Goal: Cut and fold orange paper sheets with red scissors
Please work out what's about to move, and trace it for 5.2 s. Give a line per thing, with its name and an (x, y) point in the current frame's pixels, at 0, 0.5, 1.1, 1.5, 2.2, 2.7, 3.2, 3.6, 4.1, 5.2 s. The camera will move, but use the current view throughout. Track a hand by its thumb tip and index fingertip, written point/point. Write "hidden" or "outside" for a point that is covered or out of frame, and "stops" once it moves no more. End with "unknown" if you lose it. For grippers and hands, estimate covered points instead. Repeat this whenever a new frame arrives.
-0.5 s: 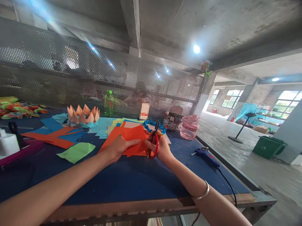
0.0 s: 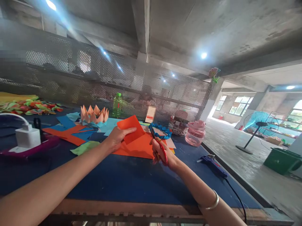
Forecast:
red-handled scissors: (159, 147) (153, 149) (153, 149) (153, 149) (153, 150) (154, 150) (155, 150) (155, 151) hidden (157, 150)
small orange paper square: (131, 129) (132, 130) (133, 131) (133, 131) (133, 131) (134, 133) (135, 135) (138, 139) (138, 139) (140, 141)
right hand: (151, 141)/(152, 146) (146, 148)/(150, 151) stops

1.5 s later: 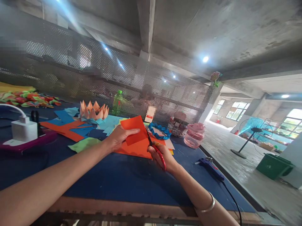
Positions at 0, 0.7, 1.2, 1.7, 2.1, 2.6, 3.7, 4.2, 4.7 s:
small orange paper square: (134, 129) (134, 130) (135, 132) (136, 134) (138, 138) (139, 138) (141, 141) (142, 143) (142, 143)

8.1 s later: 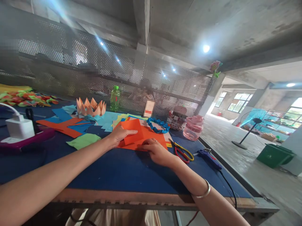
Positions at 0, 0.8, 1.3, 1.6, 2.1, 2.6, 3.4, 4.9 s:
small orange paper square: (133, 132) (137, 137) (139, 140) (144, 134) (146, 134) (142, 132) (140, 128) (137, 137)
small orange paper square: hidden hidden hidden hidden hidden (149, 133) (157, 125) (145, 137)
right hand: (151, 149)/(138, 149) (157, 143)/(152, 146) (145, 142)/(151, 145) (150, 138)/(154, 142) (151, 137)/(156, 141) (152, 137)/(155, 141) (161, 130)/(162, 134) (149, 140)/(153, 145)

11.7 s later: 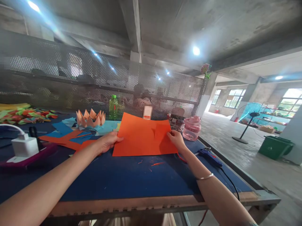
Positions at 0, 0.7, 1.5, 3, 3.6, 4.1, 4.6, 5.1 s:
small orange paper square: (161, 131) (141, 148) (134, 151) (133, 151) (132, 145) (134, 140) stops
large orange paper sheet: (144, 137) (150, 140) (153, 140) (152, 140) (149, 134) (148, 128) (153, 128) (156, 126)
right hand: (167, 133)/(168, 136) (144, 145)/(149, 149) (141, 152)/(144, 154) (140, 152)/(143, 154) (150, 138)/(152, 143) (145, 142)/(143, 148) (141, 145)/(142, 147) (142, 145)/(144, 147)

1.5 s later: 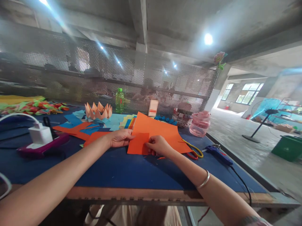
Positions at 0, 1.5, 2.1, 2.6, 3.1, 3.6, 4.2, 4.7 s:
small orange paper square: (139, 144) (139, 143) (138, 138) (140, 133) stops
large orange paper sheet: (159, 134) (158, 134) (155, 128) (154, 121) (159, 122) (162, 120) (162, 120) (158, 121)
left hand: (140, 139)/(145, 135) (140, 141)/(143, 137) (136, 136)/(139, 130) (138, 132)/(140, 125) (141, 132)/(144, 123) (140, 132)/(142, 128) stops
right hand: (146, 145)/(149, 147) (145, 145)/(149, 148) (156, 132)/(158, 137) (151, 136)/(149, 141) (147, 138)/(148, 140) (148, 139)/(150, 141) (148, 139)/(149, 141) (152, 134)/(153, 134)

